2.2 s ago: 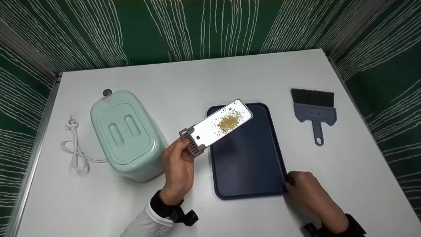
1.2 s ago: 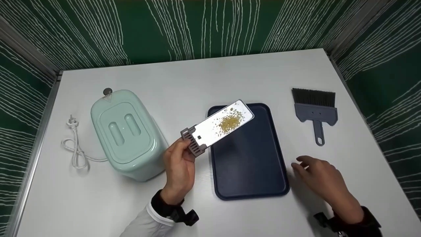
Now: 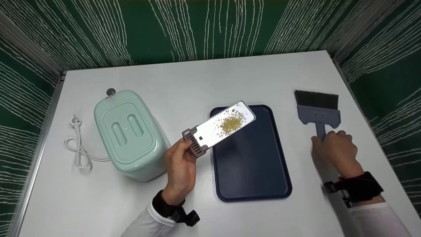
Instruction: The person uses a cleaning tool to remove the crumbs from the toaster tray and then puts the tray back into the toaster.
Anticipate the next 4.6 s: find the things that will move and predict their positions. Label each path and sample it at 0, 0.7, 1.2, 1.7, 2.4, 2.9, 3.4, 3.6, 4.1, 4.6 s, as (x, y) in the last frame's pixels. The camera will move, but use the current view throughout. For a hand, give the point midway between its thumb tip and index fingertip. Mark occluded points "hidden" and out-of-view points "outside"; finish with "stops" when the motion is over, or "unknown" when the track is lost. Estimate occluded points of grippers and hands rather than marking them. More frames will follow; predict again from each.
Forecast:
blue-gray hand brush: (318, 115) (320, 115) (325, 111) (328, 108) (333, 113) (331, 111) (327, 111) (328, 111) (318, 119) (291, 129)
right hand: (330, 142) (335, 142) (349, 128) (361, 114) (381, 109) (378, 111) (376, 105) (379, 103) (369, 104) (338, 108)

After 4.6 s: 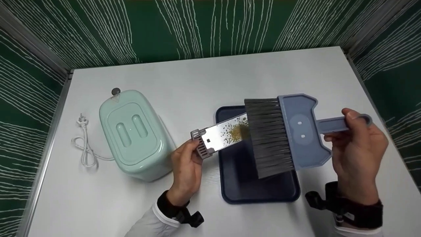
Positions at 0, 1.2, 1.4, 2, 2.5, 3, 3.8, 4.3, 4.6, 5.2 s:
silver crumb tray with gray handle: (228, 134) (207, 147) (207, 147) (210, 149) (220, 147) (226, 144) (229, 141) stops
blue-gray hand brush: (299, 132) (257, 147) (255, 146) (257, 148) (268, 145) (276, 144) (290, 141) (298, 139) (302, 139) (315, 135)
left hand: (210, 138) (217, 142) (217, 141) (220, 144) (219, 144) (215, 141) (210, 139) (209, 138) stops
right hand: (352, 111) (304, 127) (302, 127) (305, 128) (317, 124) (328, 121) (344, 118) (354, 117) (360, 116) (379, 117)

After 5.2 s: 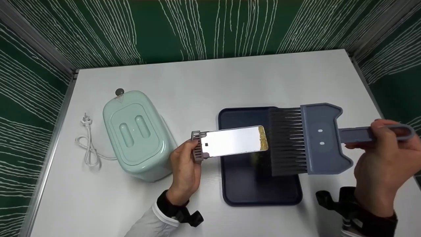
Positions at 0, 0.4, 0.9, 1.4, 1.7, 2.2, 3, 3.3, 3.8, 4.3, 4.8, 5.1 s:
silver crumb tray with gray handle: (230, 142) (229, 141) (219, 145) (210, 148) (211, 148) (220, 145) (230, 143) stops
blue-gray hand brush: (319, 139) (313, 138) (273, 143) (258, 146) (260, 146) (269, 144) (289, 141) (297, 140) (305, 139) (314, 139) (326, 137) (308, 141)
right hand: (385, 121) (378, 118) (327, 126) (307, 130) (307, 130) (317, 129) (344, 124) (354, 123) (364, 122) (375, 121) (393, 121) (368, 122)

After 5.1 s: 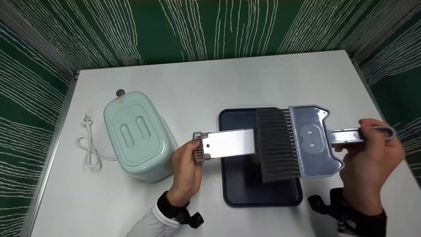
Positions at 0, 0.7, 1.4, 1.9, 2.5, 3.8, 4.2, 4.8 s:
silver crumb tray with gray handle: (231, 143) (213, 147) (212, 148) (220, 148) (229, 146) stops
blue-gray hand brush: (309, 142) (264, 147) (260, 149) (270, 147) (282, 144) (311, 143) (317, 144) (318, 136)
right hand: (369, 123) (316, 132) (309, 131) (320, 128) (334, 126) (371, 122) (378, 123) (381, 122)

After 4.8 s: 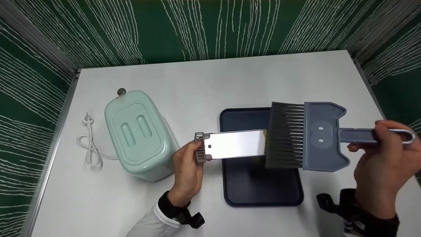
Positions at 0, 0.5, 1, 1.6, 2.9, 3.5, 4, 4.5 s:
silver crumb tray with gray handle: (233, 144) (224, 145) (210, 146) (216, 146) (233, 146) stops
blue-gray hand brush: (320, 136) (280, 139) (260, 143) (265, 144) (296, 141) (305, 141) (308, 142) (314, 144)
right hand: (384, 122) (337, 127) (312, 133) (318, 132) (355, 124) (366, 122) (370, 122) (377, 123)

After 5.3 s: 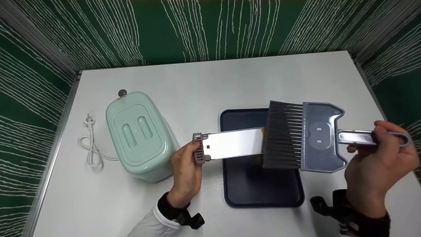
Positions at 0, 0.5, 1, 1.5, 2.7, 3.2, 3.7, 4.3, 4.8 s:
silver crumb tray with gray handle: (232, 144) (219, 149) (217, 150) (227, 149) (234, 147) (234, 146) (234, 145) (235, 146) (210, 150)
blue-gray hand brush: (317, 137) (270, 142) (265, 145) (278, 143) (310, 141) (317, 143) (324, 144) (298, 139) (261, 148)
right hand: (381, 123) (324, 129) (318, 131) (332, 128) (371, 123) (381, 124) (391, 124) (360, 126) (311, 134)

